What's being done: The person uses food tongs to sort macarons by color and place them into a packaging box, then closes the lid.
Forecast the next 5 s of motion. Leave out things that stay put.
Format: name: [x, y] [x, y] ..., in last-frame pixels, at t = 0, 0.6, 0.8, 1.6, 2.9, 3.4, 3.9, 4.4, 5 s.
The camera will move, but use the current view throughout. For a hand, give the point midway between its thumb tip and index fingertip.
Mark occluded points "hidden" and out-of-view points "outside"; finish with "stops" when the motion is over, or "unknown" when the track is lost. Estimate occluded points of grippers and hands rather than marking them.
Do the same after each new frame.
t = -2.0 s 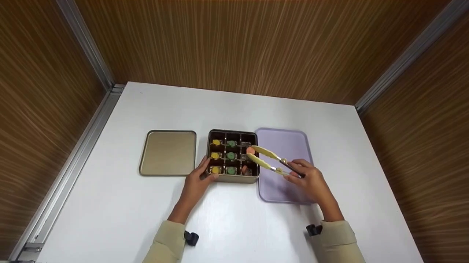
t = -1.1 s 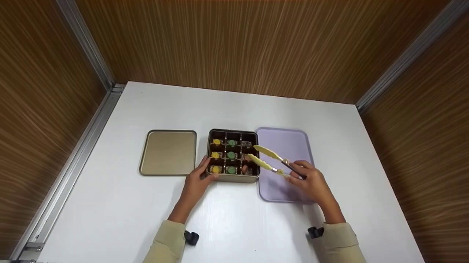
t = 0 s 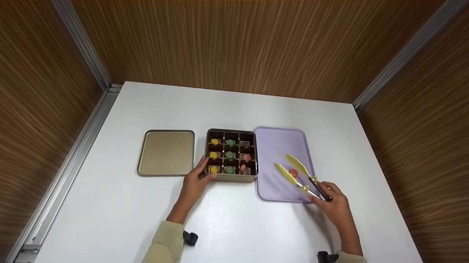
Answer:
yellow-tipped food tongs: [306, 182] [318, 192] [318, 193] [318, 193] [316, 192] [314, 184] [300, 167] [283, 154] [274, 151]
pink macaron: [293, 173] [293, 173] [293, 173] [293, 173] [293, 172] [290, 164] [273, 149] [256, 140] [247, 139]
right hand: [316, 187] [327, 198] [328, 200] [327, 199] [327, 197] [325, 190] [312, 174] [294, 160] [284, 155]

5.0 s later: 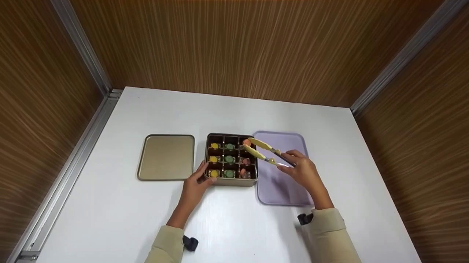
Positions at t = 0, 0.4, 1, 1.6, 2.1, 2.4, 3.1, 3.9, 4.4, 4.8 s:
yellow-tipped food tongs: [273, 155] [273, 155] [279, 155] [310, 156] [331, 159] [332, 162] [330, 164] stops
left hand: [215, 167] [216, 167] [216, 167] [216, 167] [216, 167] [215, 167] [216, 168] [210, 167] [180, 164] [156, 165]
right hand: [283, 158] [282, 158] [289, 160] [318, 162] [335, 163] [332, 168] [331, 168] [334, 161] [297, 139] [252, 128]

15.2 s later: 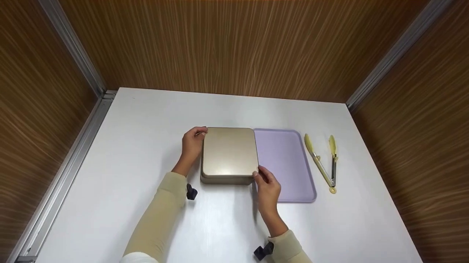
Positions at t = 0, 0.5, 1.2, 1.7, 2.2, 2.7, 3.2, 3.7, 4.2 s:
left hand: [210, 130] [210, 131] [211, 132] [210, 132] [209, 132] [210, 132] [209, 132] [213, 141] [221, 154]
right hand: [261, 168] [258, 169] [258, 170] [258, 170] [257, 169] [258, 170] [257, 170] [257, 141] [245, 137]

